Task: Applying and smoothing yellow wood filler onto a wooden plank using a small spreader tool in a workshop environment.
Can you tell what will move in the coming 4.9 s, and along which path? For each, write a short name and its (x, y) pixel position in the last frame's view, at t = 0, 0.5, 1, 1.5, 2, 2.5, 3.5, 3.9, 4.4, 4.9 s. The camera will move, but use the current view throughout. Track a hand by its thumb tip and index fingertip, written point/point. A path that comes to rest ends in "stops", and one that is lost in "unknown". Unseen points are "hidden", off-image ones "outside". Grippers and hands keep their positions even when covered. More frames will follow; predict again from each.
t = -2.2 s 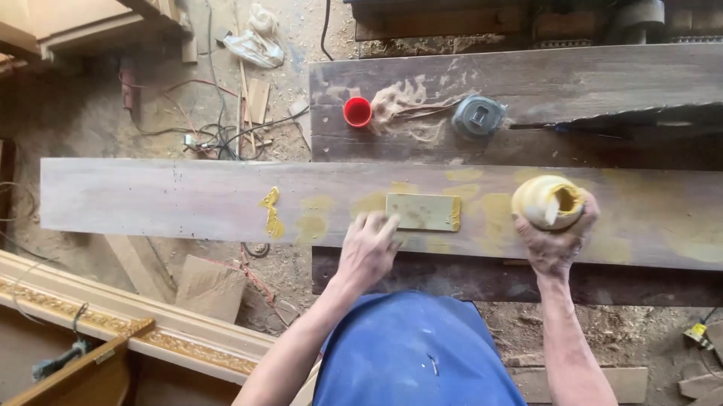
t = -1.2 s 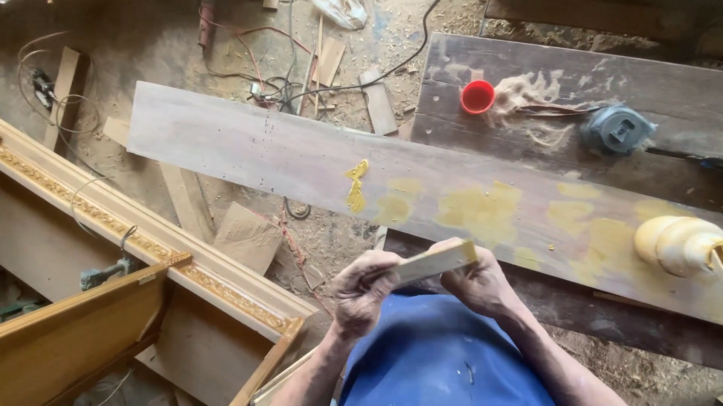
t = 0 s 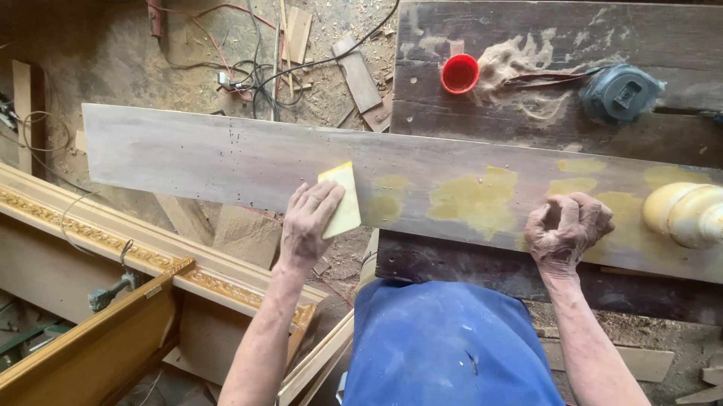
pale yellow plastic spreader: (340, 200) (340, 181) (363, 179) (408, 199) (451, 203) (420, 209) (394, 172) (382, 195) (437, 218) (365, 214)
left hand: (343, 218)/(339, 187) (346, 183)/(343, 167) (365, 192)/(358, 167) (414, 214)/(409, 189) (447, 204)/(459, 194) (416, 208)/(430, 197) (390, 186)/(384, 159) (376, 196)/(381, 180) (423, 232)/(439, 203) (363, 220)/(352, 202)

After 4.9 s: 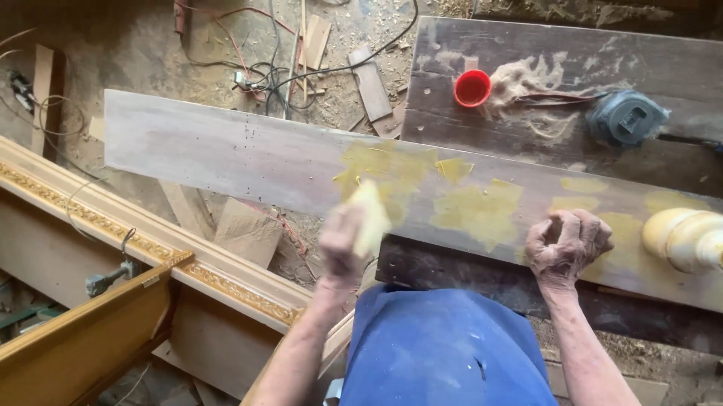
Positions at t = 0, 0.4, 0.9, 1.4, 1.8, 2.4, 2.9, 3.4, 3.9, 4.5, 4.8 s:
pale yellow plastic spreader: (368, 219) (389, 208) (372, 201) (380, 229) (395, 234) (358, 249) (388, 233) (349, 219) (339, 176) (354, 182) (372, 177)
left hand: (366, 224)/(357, 205) (385, 214)/(380, 199) (376, 204)/(358, 190) (378, 231)/(376, 218) (398, 247)/(390, 223) (358, 254)/(355, 241) (390, 232)/(394, 219) (353, 219)/(341, 206) (339, 175)/(328, 158) (360, 191)/(352, 166) (377, 189)/(363, 168)

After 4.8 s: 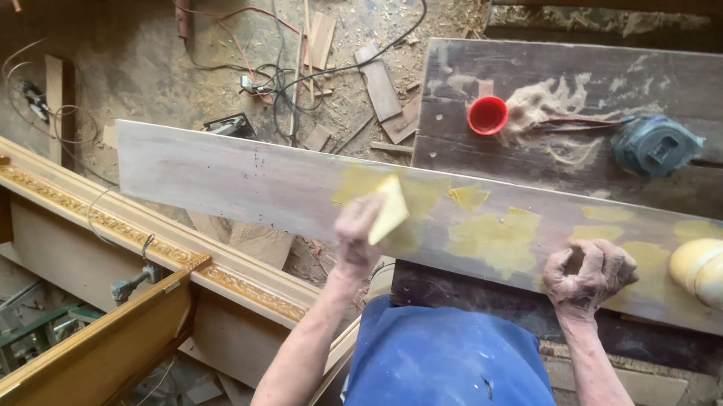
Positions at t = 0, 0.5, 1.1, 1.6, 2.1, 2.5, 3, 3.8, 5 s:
pale yellow plastic spreader: (387, 210) (331, 209) (331, 207) (327, 215) (326, 229) (288, 220) (308, 229) (295, 186) (398, 176)
left hand: (392, 220)/(379, 204) (334, 210)/(327, 195) (320, 206)/(336, 194) (329, 224)/(328, 200) (317, 223)/(325, 213) (295, 232)/(283, 205) (296, 227)/(309, 217) (301, 198)/(304, 201) (409, 191)/(407, 188)

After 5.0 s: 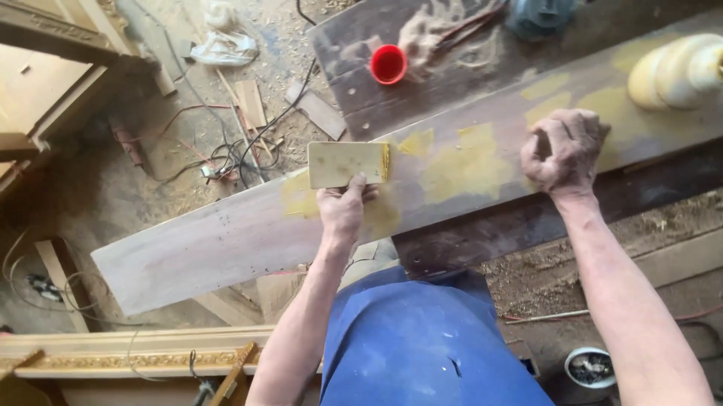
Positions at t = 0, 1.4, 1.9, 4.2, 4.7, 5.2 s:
pale yellow plastic spreader: (348, 165) (269, 297) (287, 282) (274, 281) (280, 312) (279, 300)
left hand: (363, 172)/(364, 172) (269, 300)/(255, 295) (277, 293)/(268, 281) (276, 282)/(256, 280) (282, 308)/(256, 305) (271, 303)/(266, 288)
right hand: (537, 140)/(539, 133) (553, 140)/(542, 133) (559, 126)/(548, 123) (546, 110)/(567, 117) (549, 118)/(562, 121) (556, 125)/(544, 120)

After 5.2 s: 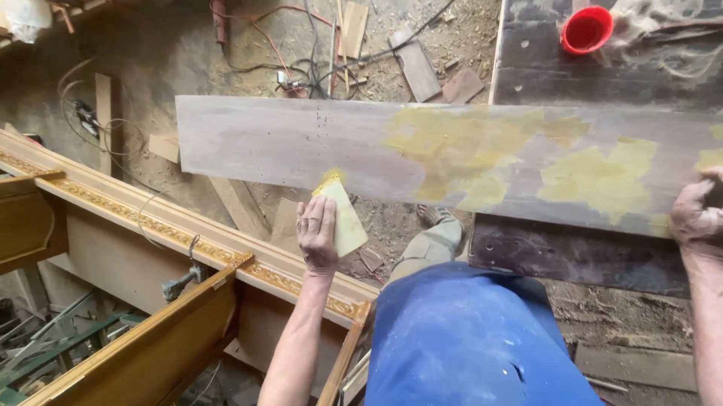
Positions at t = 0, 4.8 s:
pale yellow plastic spreader: (341, 218) (537, 227)
left hand: (333, 217)/(335, 201) (514, 253)/(524, 234)

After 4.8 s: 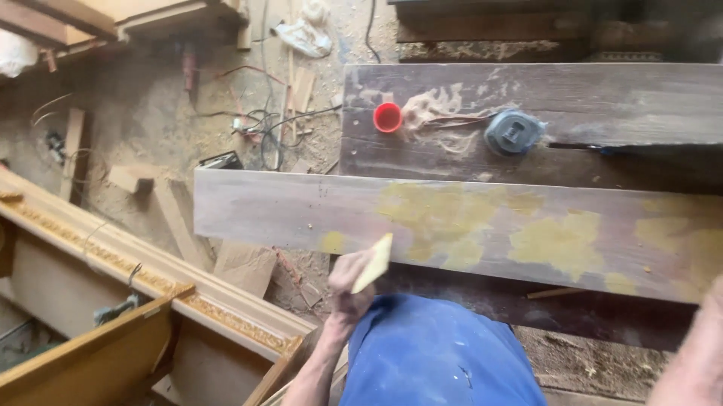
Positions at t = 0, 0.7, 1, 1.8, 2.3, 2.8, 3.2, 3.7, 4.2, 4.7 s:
pale yellow plastic spreader: (373, 264) (428, 244) stops
white bottle of yellow wood filler: hidden (514, 246) (471, 247) (400, 230) (369, 238) (367, 239) (370, 238) (375, 232) (369, 230) (372, 248)
flat wooden stick: hidden (492, 271) (430, 270) (341, 228) (304, 227) (284, 249) (309, 259) (282, 267) (348, 250) (338, 272)
left hand: (359, 286)/(364, 270) (442, 291)/(429, 261) (432, 285)/(439, 277) (308, 231)/(309, 237) (292, 253)/(293, 246) (286, 270)/(285, 252) (306, 282)/(309, 267) (279, 282)/(282, 275) (333, 279)/(338, 266) (323, 281)/(319, 287)

